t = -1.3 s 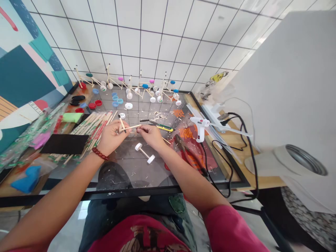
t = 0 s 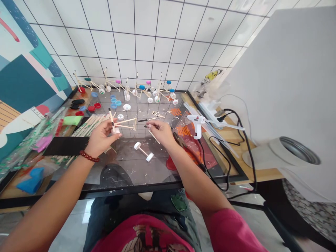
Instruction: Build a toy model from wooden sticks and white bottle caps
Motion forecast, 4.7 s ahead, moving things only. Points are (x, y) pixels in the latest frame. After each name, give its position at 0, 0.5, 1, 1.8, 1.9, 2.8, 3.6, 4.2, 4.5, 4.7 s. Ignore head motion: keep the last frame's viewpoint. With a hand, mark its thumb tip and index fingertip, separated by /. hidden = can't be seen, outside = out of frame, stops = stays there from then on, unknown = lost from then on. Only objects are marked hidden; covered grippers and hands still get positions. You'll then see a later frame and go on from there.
triangular stick frame with bottle cap wheel: (122, 125) (118, 122) (120, 123) (116, 123) (115, 121) (125, 128) stops
axle with two white bottle cap wheels: (143, 151) (143, 151) (143, 151) (143, 151) (143, 151) (143, 151) (143, 151) (143, 151) (141, 157) (135, 161)
short wooden stick: (154, 137) (154, 137) (154, 137) (154, 137) (154, 137) (152, 135) (147, 141) (143, 147) (143, 146) (136, 149)
left hand: (124, 135)/(118, 122) (119, 128)/(114, 118) (118, 130)/(119, 125) (119, 130)/(114, 119) (118, 129)/(113, 118) (125, 135)/(121, 122) (98, 117)/(106, 113) (136, 152)/(143, 145) (133, 153)/(142, 156) (127, 156)/(135, 159)
right hand: (148, 126)/(144, 124) (162, 116)/(162, 120) (152, 125)/(154, 103) (168, 113)/(165, 114) (173, 111)/(172, 113) (155, 139)/(155, 140) (149, 139)/(146, 141) (146, 145)/(141, 146) (148, 146)/(141, 138) (154, 141)/(149, 138)

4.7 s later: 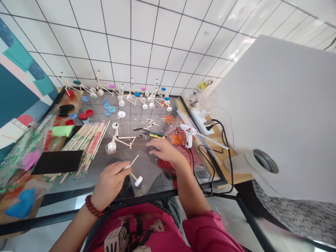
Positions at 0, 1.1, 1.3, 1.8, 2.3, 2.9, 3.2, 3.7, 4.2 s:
axle with two white bottle cap wheels: (132, 175) (133, 168) (140, 163) (149, 159) (148, 149) (150, 148) (148, 147) stops
short wooden stick: (133, 162) (127, 157) (132, 157) (139, 162) (136, 149) (131, 143) hidden hidden hidden
left hand: (124, 170)/(132, 171) (129, 170)/(130, 165) (127, 169)/(128, 164) (132, 160)/(135, 162) (122, 154)/(134, 149) (130, 147)/(135, 144) (117, 142)/(120, 136) (129, 142)/(133, 141) (90, 162)/(90, 155)
right hand: (150, 151)/(145, 148) (137, 170)/(136, 168) (145, 158)/(142, 161) (148, 168)/(150, 160) (150, 159)/(148, 153) (143, 140)/(141, 140) (141, 138)/(138, 138) (143, 139)/(140, 138) (144, 140)/(143, 141)

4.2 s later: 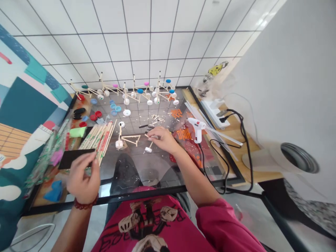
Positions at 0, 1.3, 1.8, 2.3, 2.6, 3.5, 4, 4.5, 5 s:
short wooden stick: hidden (124, 161) (129, 168) (124, 163) (125, 167) (111, 169) stops
short wooden stick: (161, 143) (161, 143) (161, 143) (160, 147) (139, 167) (161, 158) stops
long wooden chopstick: (110, 137) (110, 137) (110, 137) (110, 137) (110, 137) (110, 137) (111, 133) (133, 164) (165, 187)
left hand: (98, 160)/(97, 155) (135, 163)/(134, 163) (136, 166)/(137, 164) (126, 166)/(128, 171) (139, 163)/(138, 158) (117, 161)/(119, 162) (107, 146)/(105, 151) (121, 190)/(126, 178) (152, 205)/(151, 210)
right hand: (148, 137)/(147, 139) (156, 174)/(154, 180) (160, 155)/(157, 156) (162, 153)/(161, 155) (139, 172)/(142, 171) (168, 165)/(166, 160) (173, 167)/(166, 165) (188, 164)/(189, 165) (183, 168)/(179, 166)

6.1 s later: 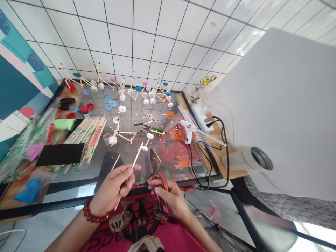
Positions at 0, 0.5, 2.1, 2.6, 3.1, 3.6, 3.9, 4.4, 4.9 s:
long wooden chopstick: (129, 175) (124, 168) (131, 163) (124, 166) (130, 171) (133, 173) (131, 176) (126, 184) (124, 190)
red-handled pliers: (158, 174) hidden (148, 181) (161, 171) (154, 177) (147, 185) (144, 185) (139, 194) (136, 197)
left hand: (137, 166)/(140, 169) (130, 162)/(133, 164) (139, 166)/(134, 180) (131, 170)/(129, 166) (139, 165)/(139, 171) (138, 172)/(133, 185) (137, 175)/(130, 189) (130, 185)/(127, 203) (126, 190)/(130, 191)

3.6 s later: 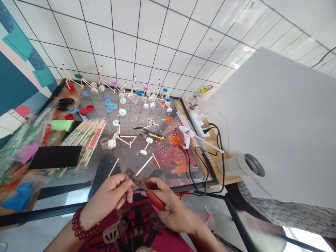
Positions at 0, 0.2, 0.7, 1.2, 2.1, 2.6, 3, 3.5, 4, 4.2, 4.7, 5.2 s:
long wooden chopstick: (134, 178) (131, 181) (126, 189) (124, 196) (128, 187) (129, 191) (131, 194) (130, 189) (131, 190) (130, 188) (123, 185) (122, 193)
red-handled pliers: (146, 190) (143, 191) (138, 199) (135, 203) (140, 194) (142, 199) (142, 203) (141, 200) (143, 199) (142, 196) (136, 193) (135, 199)
left hand: (139, 177)/(132, 191) (137, 180)/(130, 195) (129, 190)/(126, 209) (126, 196)/(129, 197) (134, 188)/(131, 203) (133, 192)/(122, 217) (136, 196)/(122, 221) (132, 189)/(132, 207) (137, 186)/(130, 206) (136, 185)/(128, 203) (132, 190)/(125, 203) (132, 199)/(124, 212)
right hand: (161, 215)/(141, 206) (161, 212)/(138, 204) (158, 225)/(134, 208) (153, 219)/(142, 212) (151, 211)/(142, 196) (151, 224)/(141, 203) (151, 228)/(139, 205) (150, 229)/(134, 197) (154, 225)/(148, 206) (155, 221)/(148, 204) (149, 220)/(134, 194) (149, 225)/(135, 191)

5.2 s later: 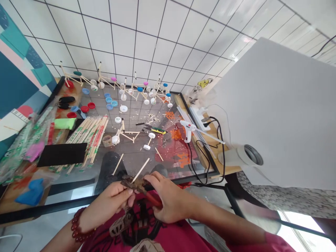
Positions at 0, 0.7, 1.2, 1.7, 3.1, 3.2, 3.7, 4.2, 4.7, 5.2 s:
short wooden stick: (118, 164) (118, 164) (118, 164) (118, 164) (125, 161) (131, 164) (144, 158) (134, 153) (137, 157) (138, 161)
long wooden chopstick: (131, 184) (133, 182) (129, 185) (114, 205) (90, 171) stops
red-handled pliers: (143, 190) (145, 187) (143, 189) hidden (177, 150) (176, 150) (181, 153) stops
short chopstick piece: hidden hidden hidden (169, 161) (169, 161) (169, 161) (164, 162) (139, 151) (138, 156) (140, 158)
left hand: (141, 189)/(133, 203) (141, 181)/(130, 199) (141, 176)/(128, 191) (137, 163)/(126, 179) (124, 163)/(122, 170) (135, 163)/(131, 168) (149, 159)/(144, 158) (139, 154)/(135, 156) (141, 157)/(138, 160) (142, 161)/(138, 164)
right hand: (157, 213)/(141, 184) (156, 205)/(148, 193) (151, 208)/(144, 195) unknown

